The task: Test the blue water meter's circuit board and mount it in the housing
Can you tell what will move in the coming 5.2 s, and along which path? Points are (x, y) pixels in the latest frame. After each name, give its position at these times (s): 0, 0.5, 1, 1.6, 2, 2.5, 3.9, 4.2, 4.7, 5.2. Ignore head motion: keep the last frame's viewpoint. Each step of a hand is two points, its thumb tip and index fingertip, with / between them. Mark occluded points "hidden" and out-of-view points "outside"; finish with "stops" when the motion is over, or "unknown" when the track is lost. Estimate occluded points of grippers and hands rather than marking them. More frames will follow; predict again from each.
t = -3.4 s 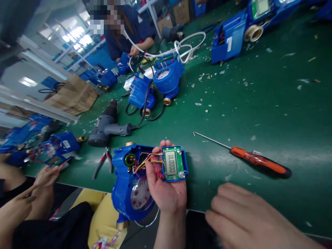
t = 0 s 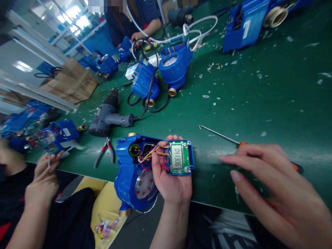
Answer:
green circuit board with LCD in blue tray: (181, 158) (180, 158) (180, 159) (180, 162) (181, 164) (182, 162) (184, 164) (184, 163) (184, 159) (183, 159)
left hand: (152, 152)/(162, 145) (152, 152)/(163, 146) (151, 153)/(162, 145) (153, 152)/(161, 147) (152, 157)/(161, 150) (153, 159)/(163, 148) (188, 175)/(177, 159) (190, 173)/(179, 157) (187, 170)/(178, 156) (177, 173)/(168, 159)
right hand: (238, 174)/(223, 161) (256, 163)/(244, 151) (252, 165)/(244, 159) (210, 183)/(209, 150) (191, 177)/(184, 142) (193, 173)/(183, 139) (198, 174)/(186, 142) (198, 172)/(184, 140) (197, 170)/(183, 137) (192, 171)/(184, 137)

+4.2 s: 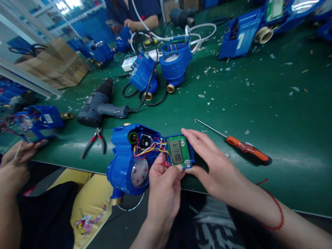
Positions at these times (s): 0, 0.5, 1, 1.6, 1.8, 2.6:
green circuit board with LCD in blue tray: (179, 152) (179, 149) (178, 149) (178, 149) (178, 148) (172, 141)
left hand: (184, 162)/(175, 147) (182, 159)/(174, 146) (173, 161)/(164, 149) (170, 161)/(161, 146) (172, 160)/(162, 145) (174, 155)/(169, 144)
right hand: (191, 162)/(181, 131) (191, 160)/(180, 129) (186, 160)/(181, 129) (184, 161)/(180, 128) (183, 160)/(183, 124) (186, 148)/(176, 126)

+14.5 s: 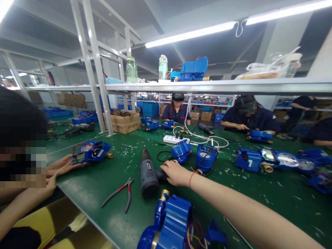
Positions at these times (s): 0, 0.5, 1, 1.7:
green circuit board with LCD in blue tray: (215, 234) (215, 234) (214, 247) outside
right hand: (167, 178)/(162, 169) (219, 242)/(207, 223) (210, 232)/(214, 246) (242, 230)/(228, 232)

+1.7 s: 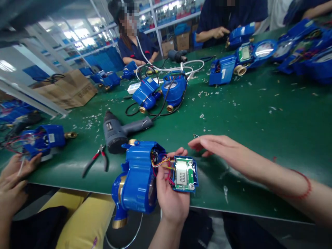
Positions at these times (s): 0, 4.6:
left hand: (160, 163)/(173, 155) (168, 163)/(174, 157)

